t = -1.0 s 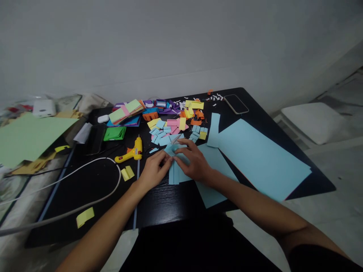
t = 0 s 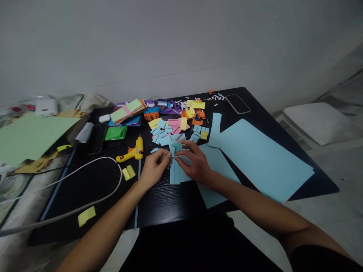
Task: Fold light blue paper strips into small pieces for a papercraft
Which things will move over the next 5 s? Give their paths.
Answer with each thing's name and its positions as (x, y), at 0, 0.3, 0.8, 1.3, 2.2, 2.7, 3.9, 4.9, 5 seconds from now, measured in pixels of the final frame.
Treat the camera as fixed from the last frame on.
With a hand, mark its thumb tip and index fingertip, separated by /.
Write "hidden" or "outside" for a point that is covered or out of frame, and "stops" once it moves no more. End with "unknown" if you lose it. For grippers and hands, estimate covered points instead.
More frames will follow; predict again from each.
left hand: (171, 155)/(170, 160) (172, 154)/(170, 162) (173, 157)/(171, 148) (171, 157)/(171, 151) (172, 158)/(172, 158) (172, 158)/(171, 159) (172, 159)/(170, 154) (172, 159)/(174, 153) (171, 158)/(174, 153)
right hand: (177, 157)/(175, 156) (176, 158)/(172, 157) (177, 158)/(174, 160) (174, 160)/(179, 140) (174, 159)/(176, 146) (174, 161)/(177, 148) (174, 159)/(179, 146) stops

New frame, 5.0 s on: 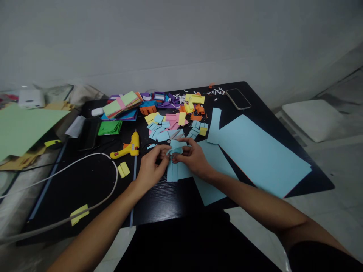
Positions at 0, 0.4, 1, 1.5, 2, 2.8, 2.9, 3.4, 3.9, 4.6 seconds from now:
light blue paper strip: (176, 147) (176, 148) (173, 152) (172, 153) (170, 154) (174, 147) (174, 147) (175, 149) (174, 149) (172, 150)
right hand: (172, 155)/(178, 142) (171, 157)/(176, 143) (174, 157)/(173, 147) (173, 156)/(174, 150) (180, 152)/(172, 150) (174, 152)/(181, 142) (174, 152)/(182, 142) (173, 154)/(180, 137) (171, 155)/(176, 149) (171, 154)/(175, 154)

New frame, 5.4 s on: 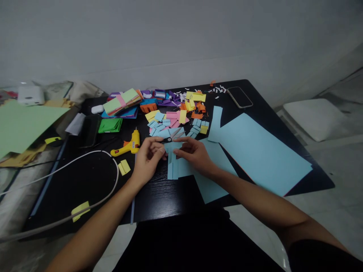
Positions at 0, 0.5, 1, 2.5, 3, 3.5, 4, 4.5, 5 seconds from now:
light blue paper strip: (172, 148) (172, 148) (172, 150) (171, 153) (173, 151) (173, 149) (171, 151) (169, 156) (169, 156)
left hand: (165, 147)/(164, 141) (173, 151)/(167, 158) (171, 151)/(165, 159) (169, 147)/(163, 158) (171, 150)/(165, 157) (166, 149)/(169, 150) (167, 150)/(168, 142) (171, 152)/(171, 150) (170, 151)/(171, 149)
right hand: (173, 152)/(174, 143) (172, 153)/(175, 147) (172, 153)/(175, 146) (170, 154)/(174, 147) (171, 153)/(177, 148) (176, 146)/(177, 141) (173, 151)/(176, 149) (175, 152)/(173, 150) (172, 153)/(174, 150)

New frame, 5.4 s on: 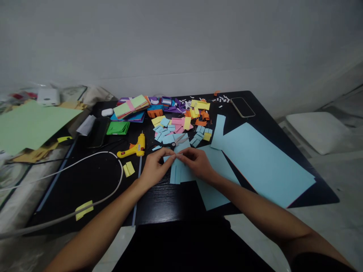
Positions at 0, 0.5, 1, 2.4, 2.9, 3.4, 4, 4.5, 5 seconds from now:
light blue paper strip: (174, 160) (174, 159) (177, 154) (177, 155) (176, 156) (176, 154) (177, 160) stops
right hand: (176, 156)/(176, 157) (176, 155)/(178, 157) (176, 157)/(180, 149) (177, 157)/(180, 153) (177, 156)/(179, 155) (177, 157)/(181, 155) (181, 155)/(179, 154) (177, 158)/(180, 151) (177, 156)/(177, 156)

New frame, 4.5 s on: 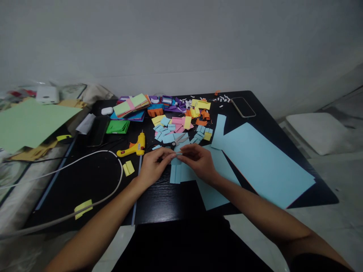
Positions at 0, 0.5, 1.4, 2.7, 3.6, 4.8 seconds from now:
left hand: (176, 155)/(175, 156) (176, 156)/(176, 156) (176, 155)/(176, 156) (173, 157)/(175, 148) (172, 157)/(176, 155) (172, 156)/(177, 155)
right hand: (177, 157)/(181, 150) (177, 155)/(177, 156) (178, 154)/(178, 155) (181, 151)/(180, 147) (177, 155)/(178, 153) (176, 157)/(174, 154)

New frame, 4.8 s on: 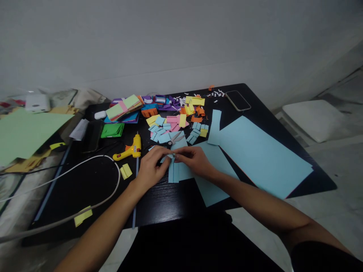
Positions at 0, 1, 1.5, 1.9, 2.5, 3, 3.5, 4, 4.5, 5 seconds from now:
left hand: (168, 156)/(173, 154) (170, 153)/(169, 153) (171, 153)/(170, 153) (169, 154)/(170, 152) (170, 156)/(170, 151) (170, 156)/(170, 151) (171, 155)/(170, 150) (176, 161)/(174, 149) stops
right hand: (173, 157)/(171, 153) (172, 159)/(173, 154) (171, 161)/(174, 156) (171, 160)/(173, 154) (172, 158)/(174, 154) (171, 159)/(175, 153) (172, 158)/(174, 153) (176, 154)/(181, 153) (172, 160)/(172, 153) (174, 158)/(174, 156)

